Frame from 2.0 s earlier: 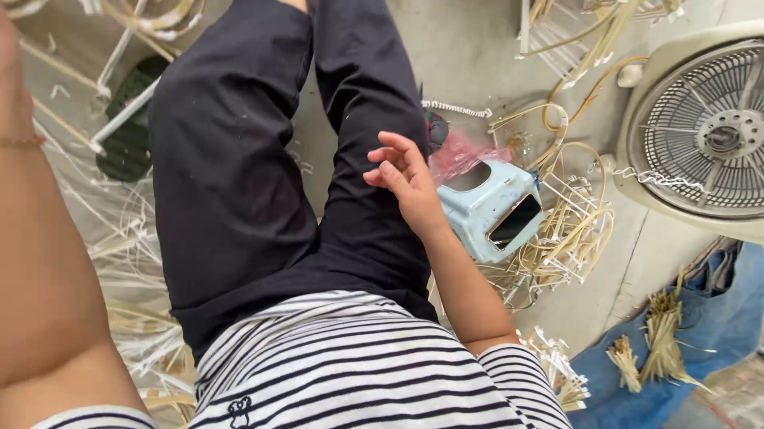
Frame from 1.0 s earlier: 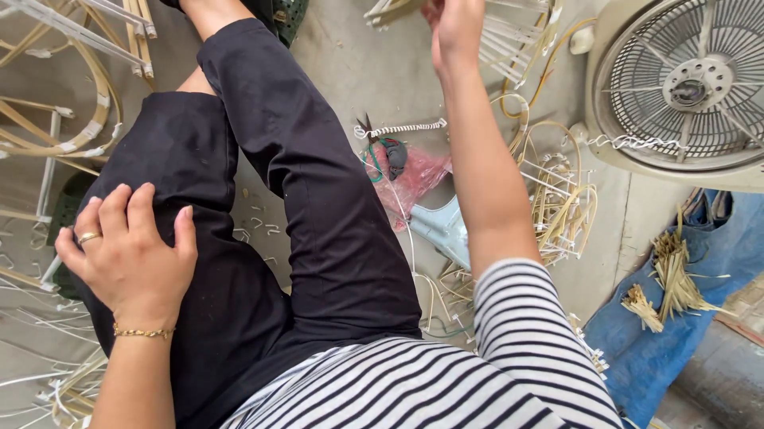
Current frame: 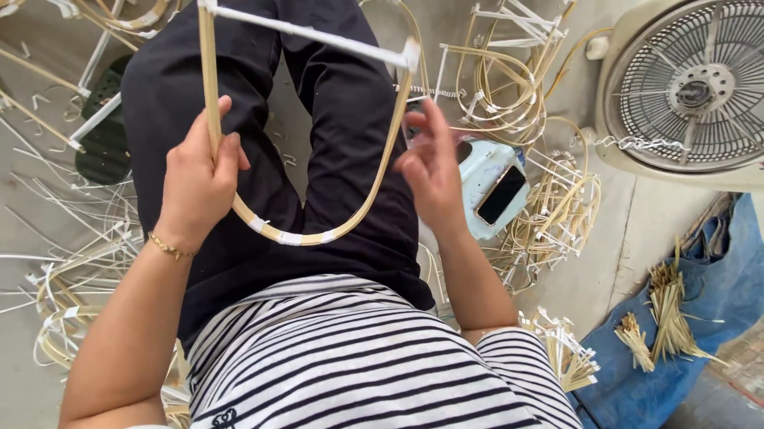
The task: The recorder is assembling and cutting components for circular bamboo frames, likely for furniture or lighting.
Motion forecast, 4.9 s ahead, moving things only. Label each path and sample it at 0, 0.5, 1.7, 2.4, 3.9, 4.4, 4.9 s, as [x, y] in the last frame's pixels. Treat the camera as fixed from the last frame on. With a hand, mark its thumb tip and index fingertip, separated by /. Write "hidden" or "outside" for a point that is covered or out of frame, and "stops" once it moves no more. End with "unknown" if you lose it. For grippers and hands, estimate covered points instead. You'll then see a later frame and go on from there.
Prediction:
U-shaped bamboo frame pair with white crossbar: [304, 131] [296, 169] [172, 201] [261, 221] [274, 334] [272, 326] [263, 331]
red-handled pruning shears: hidden hidden [387, 150] [387, 150] [392, 184] [398, 175] [362, 205]
long thin white strip: hidden hidden [419, 174] [415, 140] [432, 170] stops
left hand: [234, 137]/[228, 102] [220, 112]/[203, 79] [222, 119]/[237, 103] [305, 168]/[320, 149] [316, 196]/[334, 158] [312, 197]/[329, 161] [319, 190]/[335, 183]
right hand: [387, 174]/[411, 123] [376, 182]/[376, 153] [432, 173]/[436, 160] [414, 154]/[414, 146] [380, 248]/[379, 226] [385, 251]/[383, 233] [385, 259]/[368, 190]

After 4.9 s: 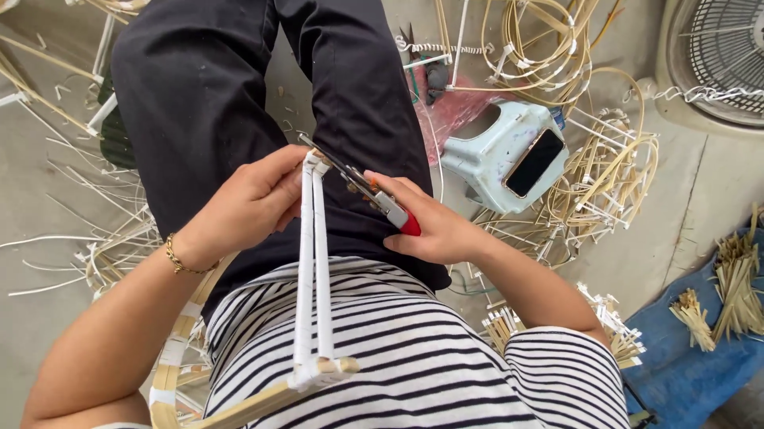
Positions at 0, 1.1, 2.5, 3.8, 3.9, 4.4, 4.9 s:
U-shaped bamboo frame pair with white crossbar: [257, 322] [255, 218] [261, 333] [256, 291] [242, 283] [254, 126] [167, 47]
red-handled pruning shears: [364, 188] [360, 135] [369, 199] [372, 177] [371, 156] [418, 123] hidden
left hand: [310, 175]/[330, 166] [230, 101]/[248, 78] [312, 184]/[309, 197] [313, 171]/[313, 194] [308, 162]/[315, 180] [168, 19]/[188, 36] [181, 39]/[172, 41]
right hand: [390, 246]/[368, 172] [364, 186]/[360, 159] [390, 234]/[381, 202] [381, 207]/[372, 178] [385, 195]/[382, 172] [411, 135]/[425, 121] [398, 128]/[405, 82]

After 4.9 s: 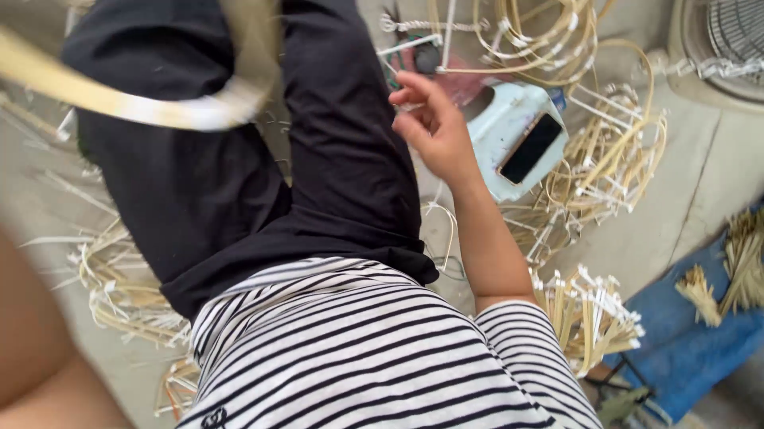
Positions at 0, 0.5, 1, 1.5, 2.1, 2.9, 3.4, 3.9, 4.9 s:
U-shaped bamboo frame pair with white crossbar: [403, 18] [403, 18] outside [263, 51] [285, 117] [375, 151] [271, 85] hidden hidden
U-shaped bamboo frame with white crossbar: [501, 30] [501, 30] [501, 30] [501, 30] [501, 30] [501, 30] [501, 30] [501, 30] [307, 84]
left hand: [164, 44]/[155, 47] [180, 80]/[128, 33] [220, 70]/outside [142, 43]/[153, 10] [191, 83]/[189, 46] [311, 251]/[298, 188] [193, 144]/[191, 101] [164, 52]/[111, 3] [169, 90]/[216, 116]
right hand: [396, 127]/[402, 78] [369, 81]/[369, 61] [443, 65]/[432, 57] [518, 215]/[536, 69] [368, 240]/[364, 181] [408, 143]/[393, 115] [417, 121]/[404, 89] [544, 18]/[577, 12] [424, 125]/[450, 55]

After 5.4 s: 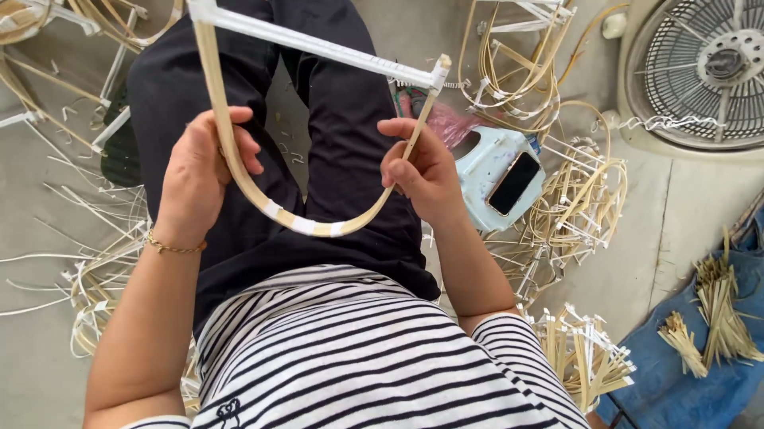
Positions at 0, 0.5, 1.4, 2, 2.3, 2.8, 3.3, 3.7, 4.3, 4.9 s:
U-shaped bamboo frame with white crossbar: [316, 131] [308, 146] [345, 86] [348, 70] [343, 65] [345, 67] [336, 62] [303, 69] [248, 133] [237, 157]
green-handled scissors: [408, 93] [408, 93] [408, 93] [408, 93] [408, 93] [413, 84] [413, 89] [410, 128] [347, 230] [343, 237]
left hand: [191, 122]/[248, 125] [235, 193]/[211, 149] [353, 192]/[360, 177] [354, 178]/[359, 166] [346, 171]/[350, 162] [346, 176]/[351, 165] [330, 170]/[334, 144] [301, 122]/[316, 106] [237, 159]/[285, 144] [251, 206]/[288, 174]
right hand: [396, 158]/[384, 125] [411, 155]/[392, 112] [399, 154]/[402, 152] [424, 85]/[430, 66] [431, 91]/[436, 76] [431, 91]/[435, 84] [434, 84]/[437, 63] [430, 114]/[451, 100] [357, 237]/[335, 265] [344, 231]/[328, 275]

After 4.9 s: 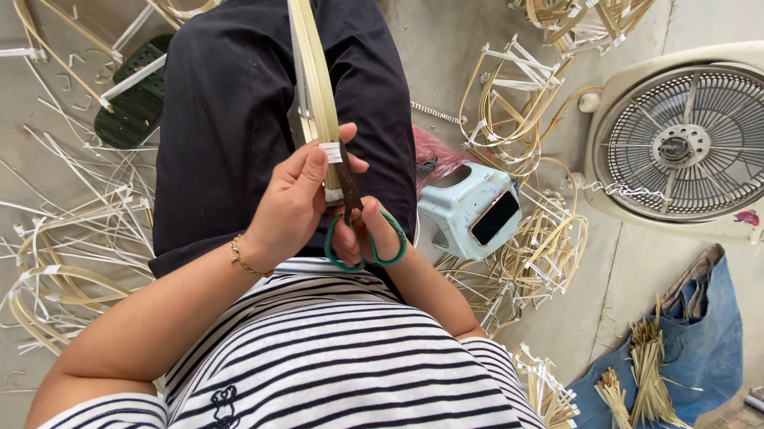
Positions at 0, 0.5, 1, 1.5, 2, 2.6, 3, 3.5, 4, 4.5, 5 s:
U-shaped bamboo frame with white crossbar: [316, 101] [313, 100] [333, 107] [333, 108] [307, 98] [329, 116] [324, 106] [348, 52] [348, 62] [390, 88] [380, 93]
single U-shaped bamboo frame with white crossbar: hidden hidden hidden hidden hidden hidden hidden hidden [372, 65] [396, 124] [412, 104]
green-handled scissors: [358, 218] [362, 222] [353, 215] [357, 216] [363, 222] [355, 224] [360, 207] [427, 141] [427, 148] [427, 155] [426, 161]
left hand: [318, 150]/[352, 133] [316, 95]/[340, 68] [332, 122]/[350, 89] [335, 118]/[355, 89] [300, 62]/[338, 50] [327, 89]/[360, 71] [335, 79]/[356, 52] [353, 119]/[380, 103] [336, 174]/[370, 154] [334, 177]/[353, 171] [276, 177]/[306, 174]
right hand: [383, 202]/[351, 244] [398, 221]/[342, 254] [382, 223]/[323, 233] [379, 211]/[349, 244] [399, 222]/[346, 242] [382, 229]/[334, 255] [370, 208]/[354, 242] [421, 150]/[440, 136] [426, 135]/[397, 112] [434, 157]/[420, 161] [457, 145]/[471, 126]

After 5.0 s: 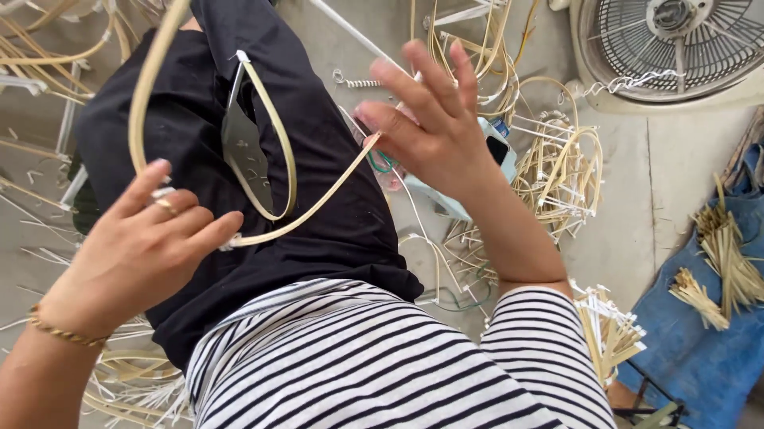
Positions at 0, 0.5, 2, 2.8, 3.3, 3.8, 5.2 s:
U-shaped bamboo frame with white crossbar: [263, 113] [260, 201] hidden hidden hidden hidden hidden
single U-shaped bamboo frame with white crossbar: [259, 137] [259, 137] [201, 96] hidden hidden hidden hidden
U-shaped bamboo frame pair with white crossbar: hidden hidden [506, 56] [506, 56] [506, 56] [504, 64] [330, 67]
left hand: [202, 231]/[231, 216] [295, 217]/[257, 215] [196, 141]/[204, 93] [253, 165]/[244, 137] [163, 138]/[130, 100] [146, 132]/[112, 117] [278, 130]/[270, 101]
right hand: [367, 133]/[369, 110] [321, 226]/[340, 201] [540, 147]/[571, 134] [530, 162]/[564, 145] [464, 71]/[483, 60] [433, 52]/[438, 54] [344, 190]/[344, 172]

